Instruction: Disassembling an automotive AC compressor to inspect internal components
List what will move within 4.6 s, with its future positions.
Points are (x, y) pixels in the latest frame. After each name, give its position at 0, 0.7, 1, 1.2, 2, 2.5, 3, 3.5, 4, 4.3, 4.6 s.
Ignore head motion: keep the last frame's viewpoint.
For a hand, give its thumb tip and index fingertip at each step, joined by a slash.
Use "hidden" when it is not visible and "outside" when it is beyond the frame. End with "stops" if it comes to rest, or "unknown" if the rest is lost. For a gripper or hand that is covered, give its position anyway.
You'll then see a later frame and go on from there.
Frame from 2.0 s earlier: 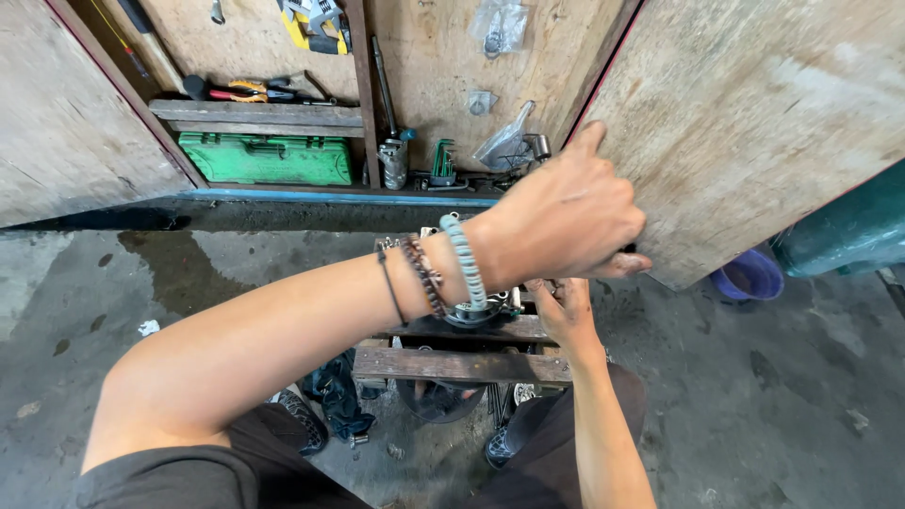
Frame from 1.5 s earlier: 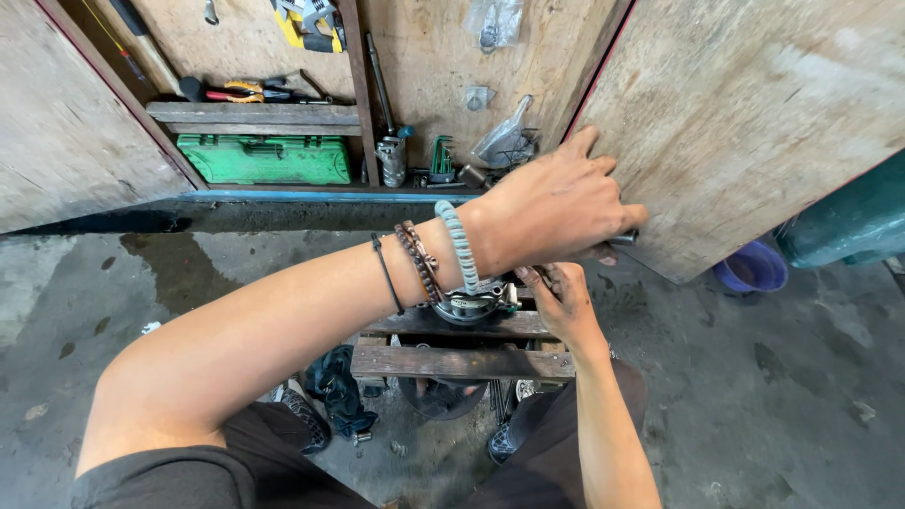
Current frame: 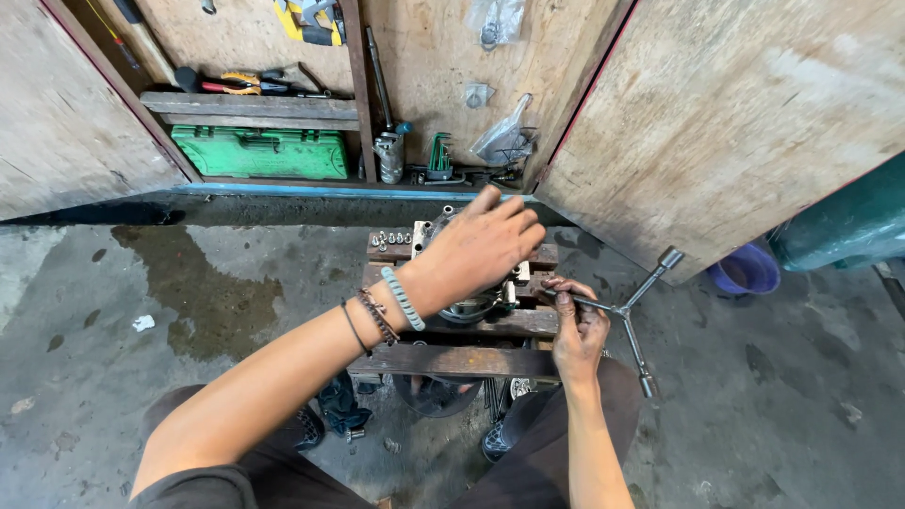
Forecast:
Y-shaped socket wrench: (624, 311) (613, 328) (614, 322) (613, 321) (605, 318) (619, 318) (578, 333) (579, 327) (534, 331) (526, 329) (526, 329)
small metal bolt: hidden (343, 235) (352, 218) (363, 222) (378, 232) (378, 236) (378, 236) (378, 236) (378, 236) hidden hidden
left hand: (534, 251)/(528, 235) (338, 243)/(358, 234) (353, 229)/(359, 219) (368, 229)/(370, 221) (374, 235)/(379, 229) (373, 237)/(383, 223) (372, 243)/(379, 225) (357, 257)/(361, 239) (337, 299)/(338, 281) (419, 317)/(391, 240) (451, 312)/(440, 194)
right hand: (558, 290)/(552, 292) (557, 307)/(549, 307) (558, 309)/(556, 301) (558, 309)/(554, 301) (549, 307)/(546, 301) (558, 308)/(552, 309) (569, 336)/(573, 352) (598, 372)/(603, 360) (567, 363)/(570, 361) (533, 344)/(546, 296) (497, 322)/(518, 219)

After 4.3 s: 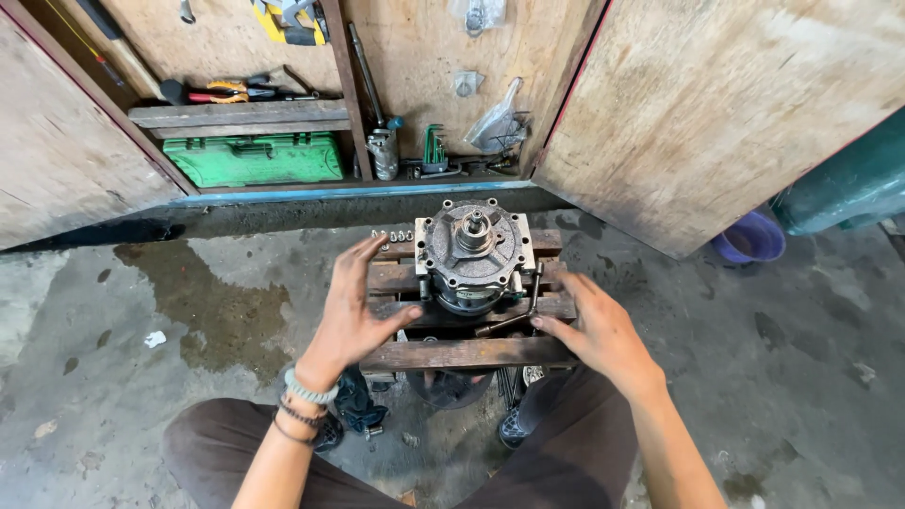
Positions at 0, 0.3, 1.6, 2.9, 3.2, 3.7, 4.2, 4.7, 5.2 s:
Y-shaped socket wrench: (532, 315) (532, 315) (532, 315) (532, 315) (532, 315) (532, 315) (527, 310) (570, 290) (625, 257)
left hand: (423, 308)/(388, 234) (454, 301)/(433, 184) (464, 299)/(455, 194) (468, 302)/(446, 189) (465, 296)/(443, 191) stops
right hand: (538, 326)/(548, 277) (501, 307)/(513, 203) (453, 249)/(455, 225) (519, 221)/(511, 193) (531, 214)/(516, 202) (550, 265)/(555, 249) (525, 337)/(540, 312) (583, 312)/(583, 291) (633, 269)/(624, 251)

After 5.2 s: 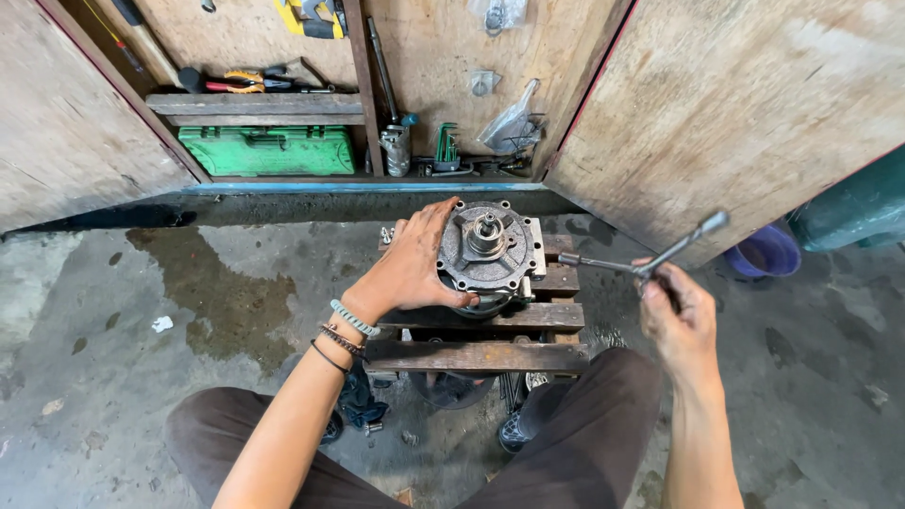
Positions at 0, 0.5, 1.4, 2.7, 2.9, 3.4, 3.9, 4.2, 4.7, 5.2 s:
Y-shaped socket wrench: (642, 271) (628, 223) (625, 231) (630, 278) (631, 274) (629, 274) (619, 246) (618, 248) (585, 293) (585, 297)
right hand: (649, 284)/(640, 264) (636, 230)/(634, 218) (628, 235)/(627, 230) (634, 286)/(635, 283) (634, 282)/(636, 278) (630, 282)/(633, 276) (618, 256)/(616, 249) (620, 255)/(619, 250) (583, 299)/(582, 297) (585, 304)/(584, 304)

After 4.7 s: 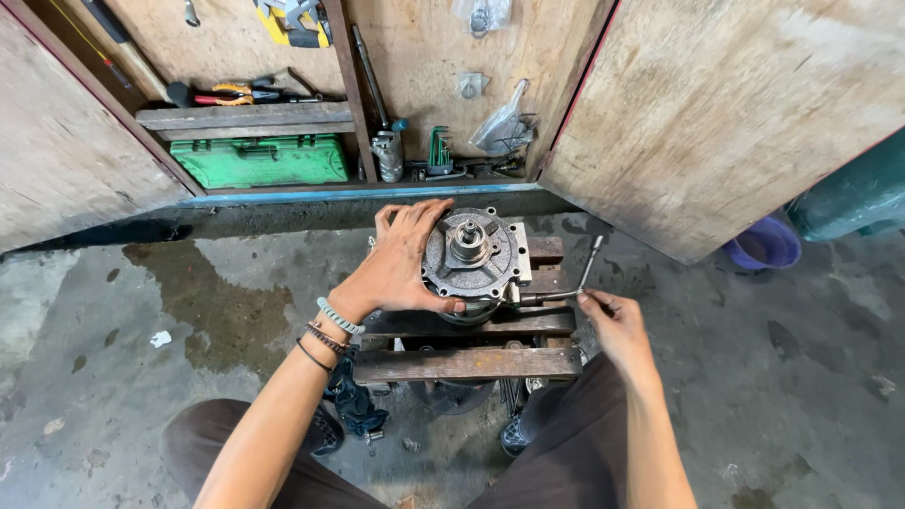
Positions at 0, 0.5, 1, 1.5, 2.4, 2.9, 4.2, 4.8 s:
Y-shaped socket wrench: (580, 291) (580, 295) (573, 305) (596, 288) (559, 204) (514, 204) (525, 205) (523, 206)
left hand: (465, 310)/(452, 196) (460, 312)/(446, 210) (462, 313)/(445, 220) (461, 306)/(442, 226) (480, 301)/(480, 191) (478, 296)/(478, 198) (474, 297)/(479, 208) (474, 302)/(482, 208)
right hand: (579, 297)/(578, 295) (582, 302)/(581, 302) (576, 311)/(575, 309) (601, 290)/(598, 286) (566, 205)/(559, 203) (520, 202)/(518, 211) (531, 204)/(535, 217) (529, 206)/(541, 222)

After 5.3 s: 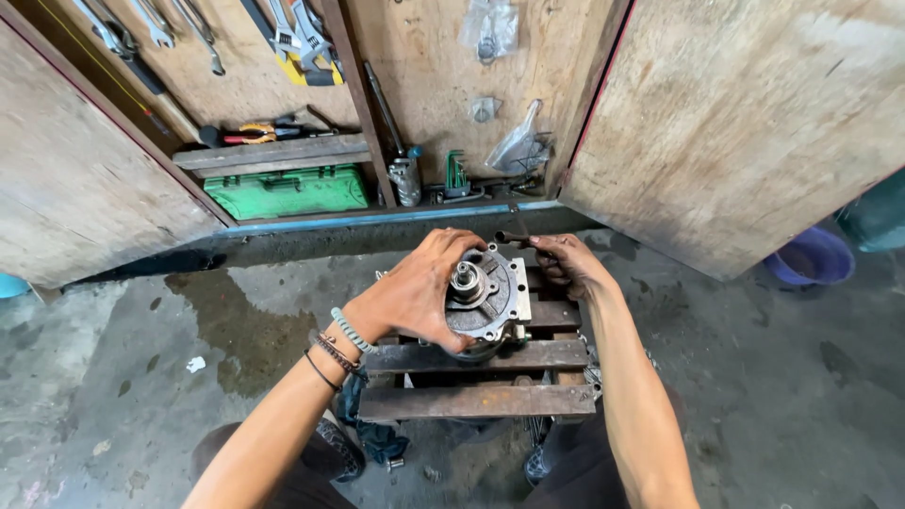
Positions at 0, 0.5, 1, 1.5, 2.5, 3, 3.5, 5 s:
Y-shaped socket wrench: (527, 239) (528, 242) (523, 249) (520, 252) (536, 244) (525, 239) (523, 222) (348, 266)
round compressor front cover with shaft: (470, 291) (471, 294) (468, 296) (469, 297) (469, 297) (463, 287) (459, 285) (365, 360)
left hand: (466, 350)/(485, 246) (468, 350)/(486, 245) (462, 354)/(486, 250) (457, 355)/(488, 248) (452, 357)/(486, 248) (443, 352)/(474, 237) (437, 355)/(459, 231) (332, 408)/(352, 306)
right hand: (533, 238)/(538, 251) (531, 241)/(549, 256) (525, 248)/(541, 263) (524, 248)/(526, 261) (482, 280)/(523, 272) (501, 278)/(497, 256) (486, 263)/(520, 245) (349, 294)/(384, 285)

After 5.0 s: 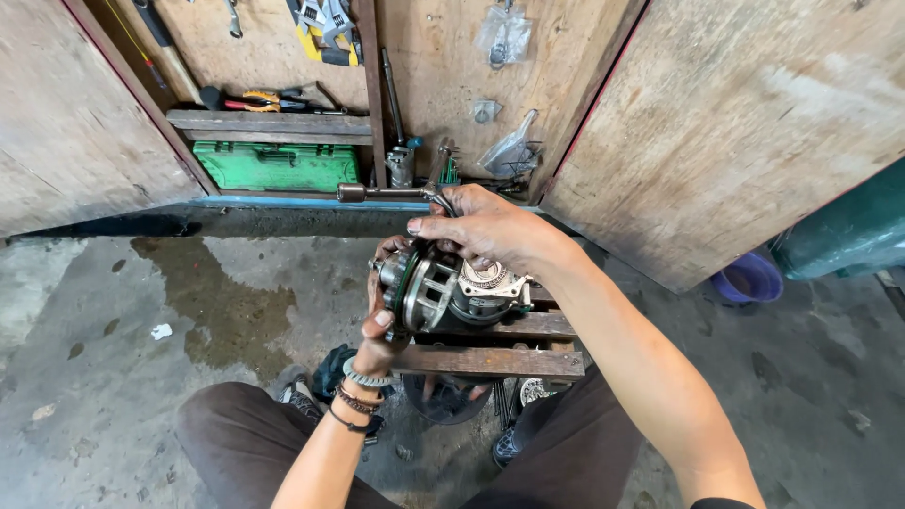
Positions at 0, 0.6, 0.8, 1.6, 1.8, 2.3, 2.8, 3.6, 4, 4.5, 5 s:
Y-shaped socket wrench: (428, 192) (480, 172) (536, 171) (574, 270) (564, 276) (555, 285) (552, 285) (528, 276) stops
round compressor front cover with shaft: (416, 288) (413, 291) (416, 295) (408, 322) (401, 329) (363, 330) (315, 344) (311, 374) stops
left hand: (384, 328)/(397, 245) (358, 308)/(401, 267) (362, 310)/(408, 272) (365, 328)/(412, 284) (357, 334)/(398, 292) (315, 342)/(353, 298) (256, 356)/(306, 309) (253, 387)/(301, 351) (262, 377)/(308, 350) (263, 375)/(310, 351) (261, 357)/(311, 365)
right hand: (413, 224)/(443, 221) (483, 175)/(484, 188) (537, 173)/(526, 193) (575, 273)/(564, 282) (561, 284)/(554, 291) (558, 288)/(563, 304) (551, 298)/(570, 307) (319, 436)/(307, 332) (307, 424)/(289, 332) (301, 417)/(301, 340) (307, 407)/(312, 331)

